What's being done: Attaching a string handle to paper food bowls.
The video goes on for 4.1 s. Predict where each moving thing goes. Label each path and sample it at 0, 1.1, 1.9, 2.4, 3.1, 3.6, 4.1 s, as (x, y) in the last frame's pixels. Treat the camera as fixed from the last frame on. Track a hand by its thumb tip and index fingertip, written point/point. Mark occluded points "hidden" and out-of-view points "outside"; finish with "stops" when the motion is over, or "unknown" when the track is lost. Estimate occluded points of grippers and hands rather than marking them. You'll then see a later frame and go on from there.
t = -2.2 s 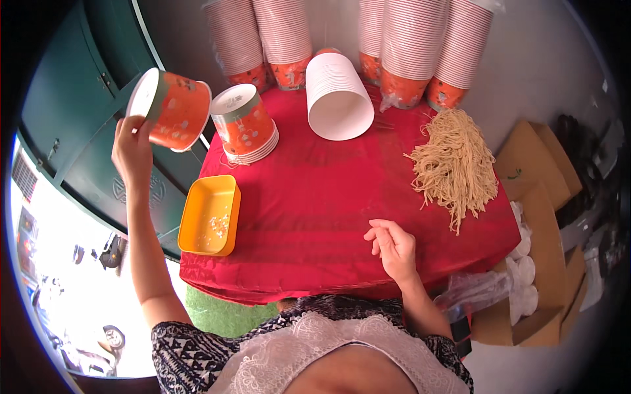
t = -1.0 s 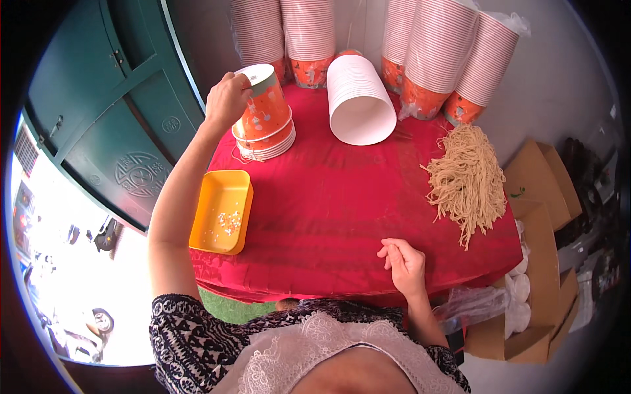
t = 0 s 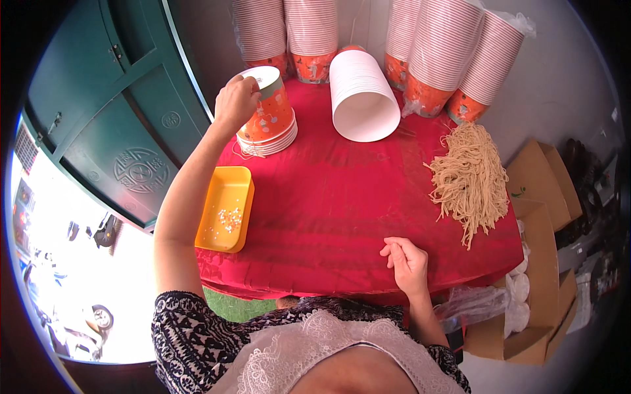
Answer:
orange paper bowl with white interior: (366, 115) (366, 115) (366, 115) (363, 118) (364, 124) (380, 167) (385, 196)
left hand: (256, 95)/(252, 91) (252, 100)/(247, 99) (323, 119)/(307, 118) (331, 123)/(325, 127) (331, 133)/(328, 123) (334, 172)/(336, 146) (378, 230)/(386, 170)
right hand: (393, 244)/(387, 241) (383, 247)/(380, 242) (383, 215)/(383, 213) (389, 123)/(401, 118) (395, 130)/(397, 123) (425, 158)/(424, 146) (431, 164)/(430, 147)

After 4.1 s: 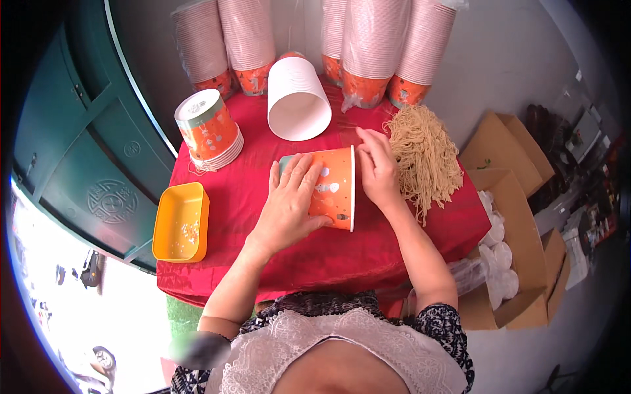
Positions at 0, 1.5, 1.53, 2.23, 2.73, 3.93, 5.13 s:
orange paper bowl with white interior: (321, 187) (311, 177) (309, 178) stops
piece of tan string: hidden hidden hidden hidden (378, 199) (365, 214) (366, 201)
left hand: (324, 220)/(318, 162) (300, 217)/(297, 208) (299, 217)/(296, 209) (298, 222)/(295, 211) (292, 218)/(289, 209) (276, 215)/(277, 216) (305, 203)/(323, 194)
right hand: (364, 149)/(360, 133) (337, 213)/(341, 198) (343, 212)/(349, 195) (386, 186)/(385, 182) (381, 199)/(383, 199) (333, 233)/(336, 235) (325, 219)/(328, 221)

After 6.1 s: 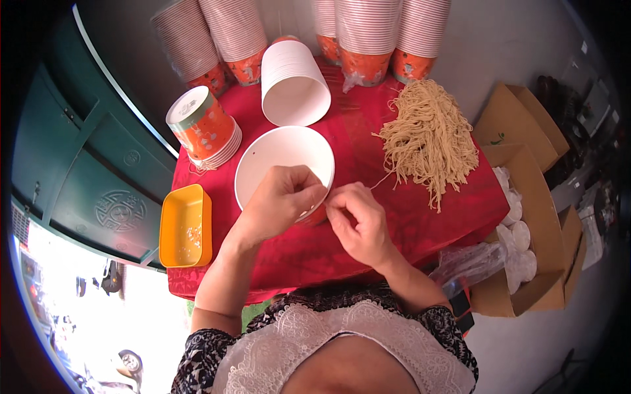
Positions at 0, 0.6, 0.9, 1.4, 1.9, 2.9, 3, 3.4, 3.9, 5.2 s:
piece of tan string: (367, 190) (362, 192) (347, 181) (344, 164) (338, 167) (340, 168) (340, 168) (335, 173) (338, 167) (341, 180)
left hand: (323, 192)/(315, 203) (329, 175)/(322, 188) (333, 183)/(329, 189) (335, 182)/(331, 182) (335, 178)/(331, 182) (330, 186)/(330, 178) (332, 184)/(331, 177) (323, 178)/(324, 172) (330, 181)/(330, 174) (319, 171)/(316, 170)
right hand: (330, 209)/(335, 208) (332, 201)/(333, 198) (359, 176)/(354, 165) (357, 175)/(354, 171) (342, 179)/(341, 170) (345, 175)/(342, 167) (345, 174)/(343, 167) (345, 176)/(340, 167) (340, 178)/(336, 170) (346, 183)/(350, 182)

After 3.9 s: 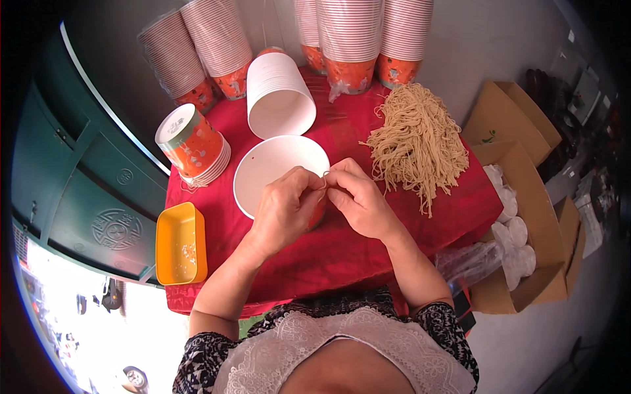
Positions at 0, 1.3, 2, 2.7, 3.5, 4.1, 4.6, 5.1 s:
piece of tan string: (325, 179) (329, 192) (322, 194) (321, 193) (320, 193) (324, 194) (333, 203) (367, 207)
left hand: (318, 194)/(317, 187) (307, 184)/(304, 184) (310, 196)/(310, 191) (312, 200)/(310, 196) (309, 191)/(310, 188) (310, 195)/(308, 194) (303, 193)/(301, 193) (316, 185)/(309, 176)
right hand: (328, 190)/(323, 182) (334, 195)/(338, 194) (328, 188)/(328, 185) (325, 191)/(329, 188) (324, 195)/(320, 198) (330, 194)/(329, 194) (344, 203)/(347, 205) (322, 217)/(320, 195)

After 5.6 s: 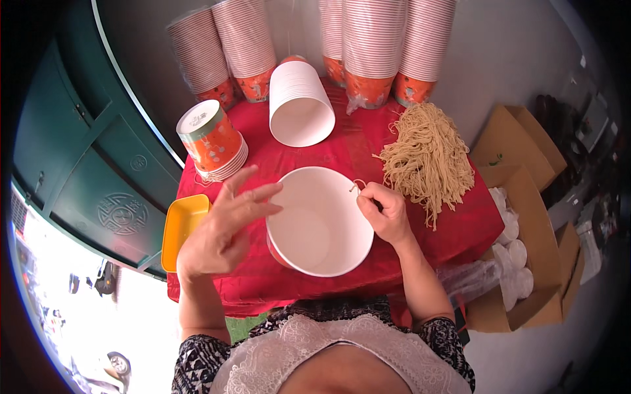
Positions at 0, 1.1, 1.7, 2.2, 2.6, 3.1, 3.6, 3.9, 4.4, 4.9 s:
orange paper bowl with white interior: (318, 222) (302, 188) (302, 188) (302, 188) (303, 193) stops
piece of tan string: (362, 187) (360, 187) (350, 189) (345, 186) (348, 183) (349, 185) (349, 184) (349, 184) (347, 194) (345, 198)
left hand: (239, 237)/(274, 216) (319, 242)/(311, 216) (334, 260)/(331, 260) (300, 241)/(300, 238) (296, 233)/(294, 229) (301, 221)/(306, 213) (319, 227)/(327, 217) (326, 227)/(325, 227) (315, 225)/(312, 227) (334, 220)/(330, 224)
right hand: (358, 199)/(364, 204) (416, 199)/(399, 206) (362, 228)/(361, 214) (336, 249)/(339, 247) (339, 239)/(345, 242) (339, 239)/(345, 243) (336, 237)/(342, 239) (334, 235)/(341, 236) (336, 236)/(340, 234) (361, 222)/(362, 208)

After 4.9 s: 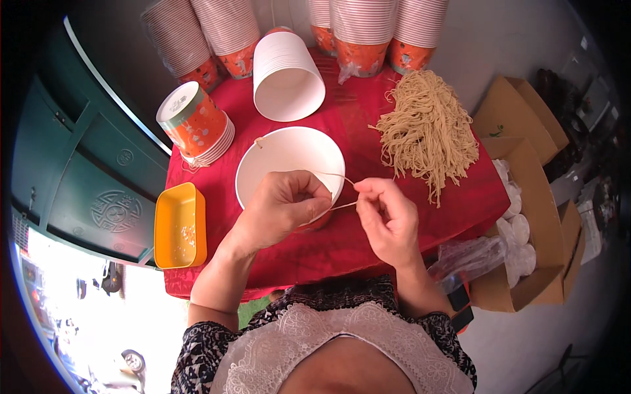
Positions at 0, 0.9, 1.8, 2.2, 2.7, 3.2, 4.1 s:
piece of tan string: (339, 176) (324, 183) (324, 183) (325, 185) (324, 182) (326, 186) (320, 176)
left hand: (327, 202)/(323, 207) (325, 200)/(321, 200) (324, 196)/(318, 193) (322, 195)/(314, 192) (322, 195)/(317, 189) (322, 192)/(314, 190) (313, 178)/(308, 178)
right hand: (358, 203)/(359, 188) (342, 192)/(340, 183) (336, 202)/(338, 199) (336, 190)/(333, 185) (338, 193)/(327, 184) (333, 189)/(336, 186) (334, 196)/(338, 194)

